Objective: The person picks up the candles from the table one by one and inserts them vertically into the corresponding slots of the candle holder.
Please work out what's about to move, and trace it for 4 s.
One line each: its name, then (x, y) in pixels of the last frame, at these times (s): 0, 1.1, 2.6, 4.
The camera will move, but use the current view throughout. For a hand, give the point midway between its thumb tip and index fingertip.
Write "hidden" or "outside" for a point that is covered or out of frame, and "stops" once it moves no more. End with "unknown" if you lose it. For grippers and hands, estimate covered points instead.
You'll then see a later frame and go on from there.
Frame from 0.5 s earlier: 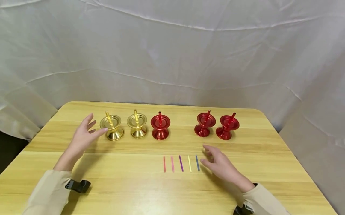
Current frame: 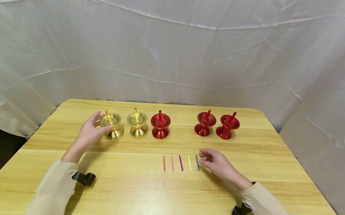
blue candle: (197, 162) (194, 159) (162, 120) (111, 104)
right hand: (201, 156) (197, 161) (162, 123) (111, 102)

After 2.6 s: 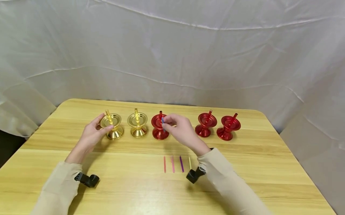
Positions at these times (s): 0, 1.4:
blue candle: (163, 121) (111, 104)
right hand: (163, 124) (111, 102)

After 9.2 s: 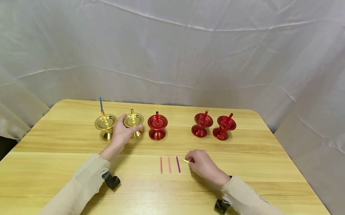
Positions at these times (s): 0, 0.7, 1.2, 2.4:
yellow candle: (187, 161) (184, 146) (163, 127) (132, 102)
right hand: (189, 162) (184, 147) (164, 130) (132, 102)

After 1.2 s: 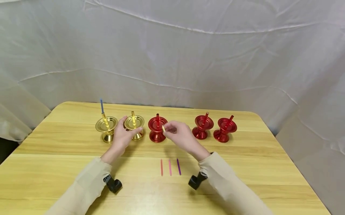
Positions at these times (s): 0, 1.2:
yellow candle: (164, 129) (132, 104)
right hand: (164, 132) (132, 104)

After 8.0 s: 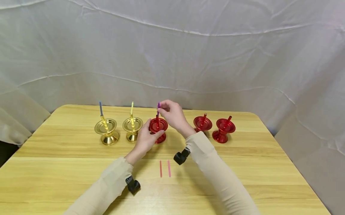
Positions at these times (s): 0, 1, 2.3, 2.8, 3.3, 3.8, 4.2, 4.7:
left hand: (158, 124) (159, 124) (158, 124) (158, 125) (158, 124) (158, 125) (157, 125) (152, 139)
right hand: (159, 108) (157, 111) (174, 111) (202, 109) (211, 120) (206, 122) stops

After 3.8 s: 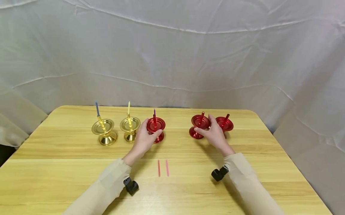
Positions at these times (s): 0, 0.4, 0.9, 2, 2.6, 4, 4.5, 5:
coral red candle: (159, 168) (159, 168) (159, 168) (159, 167) (161, 160) (203, 105) stops
left hand: (155, 124) (155, 124) (150, 138) (161, 171) (161, 164) (205, 107) stops

